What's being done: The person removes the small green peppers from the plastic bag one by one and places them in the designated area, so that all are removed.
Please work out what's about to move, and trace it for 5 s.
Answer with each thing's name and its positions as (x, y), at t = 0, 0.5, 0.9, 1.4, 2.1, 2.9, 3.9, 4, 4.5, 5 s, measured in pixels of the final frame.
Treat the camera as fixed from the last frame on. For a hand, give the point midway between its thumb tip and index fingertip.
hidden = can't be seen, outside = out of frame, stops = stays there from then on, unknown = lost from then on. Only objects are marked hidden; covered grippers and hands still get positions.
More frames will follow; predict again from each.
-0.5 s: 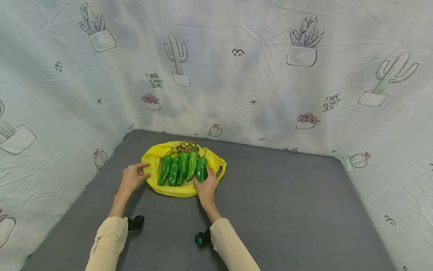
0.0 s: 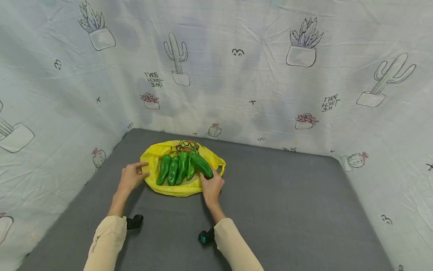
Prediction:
green pepper: (202, 166) (199, 165) (206, 161) (217, 154) (234, 153) (240, 156) (237, 161) stops
right hand: (201, 170) (201, 169) (203, 167) (213, 160) (231, 160) (237, 163) (234, 168) (233, 168) (230, 169) (234, 169)

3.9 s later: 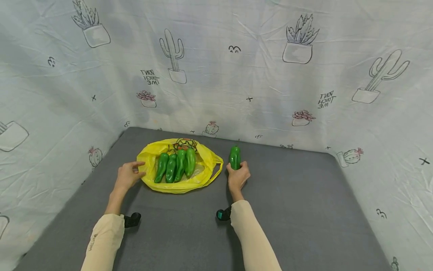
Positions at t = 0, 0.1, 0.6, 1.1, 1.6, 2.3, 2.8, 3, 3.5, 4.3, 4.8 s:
right hand: (231, 165) (230, 165) (228, 166) (232, 166) (235, 161) (220, 156) (203, 161) (196, 161) (190, 167) stops

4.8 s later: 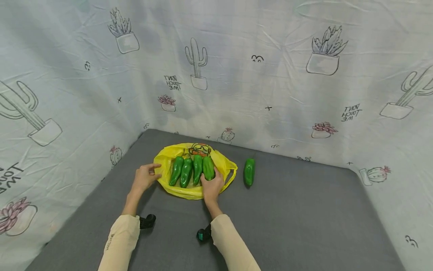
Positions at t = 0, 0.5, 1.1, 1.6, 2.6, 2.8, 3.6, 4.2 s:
light green pepper: (208, 168) (209, 168) (212, 165) (222, 158) (257, 160) (266, 162) (273, 171) (268, 173)
right hand: (205, 171) (206, 171) (208, 169) (219, 162) (253, 164) (261, 165) (270, 174) (266, 176)

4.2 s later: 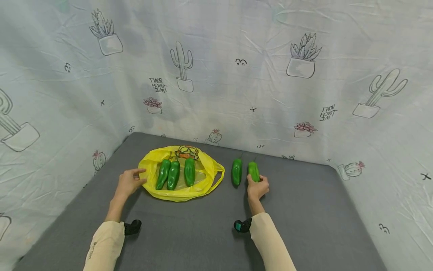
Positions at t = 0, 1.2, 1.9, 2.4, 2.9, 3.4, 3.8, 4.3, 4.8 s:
right hand: (252, 176) (248, 173) (254, 164) (245, 160) (233, 167) (217, 168) (202, 169) (193, 171) (189, 173)

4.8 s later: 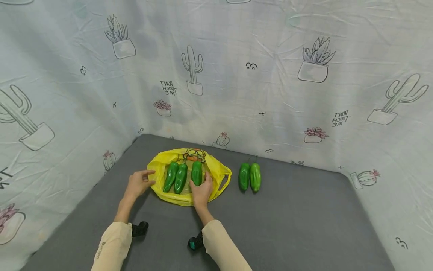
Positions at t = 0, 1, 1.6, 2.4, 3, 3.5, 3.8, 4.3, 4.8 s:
green pepper: (197, 174) (200, 170) (202, 167) (235, 162) (264, 163) (278, 173) (276, 175) (268, 174) (268, 174)
right hand: (196, 176) (197, 174) (199, 171) (232, 167) (262, 167) (277, 177) (276, 181) (267, 179) (268, 180)

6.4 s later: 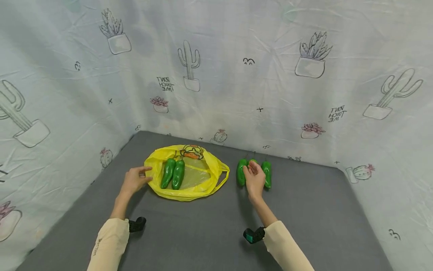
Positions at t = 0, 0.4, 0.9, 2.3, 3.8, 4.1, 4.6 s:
green pepper: (178, 174) (178, 174) (178, 174) (180, 172) (190, 171) stops
right hand: (246, 165) (232, 166) (212, 168) (177, 176) (187, 175) stops

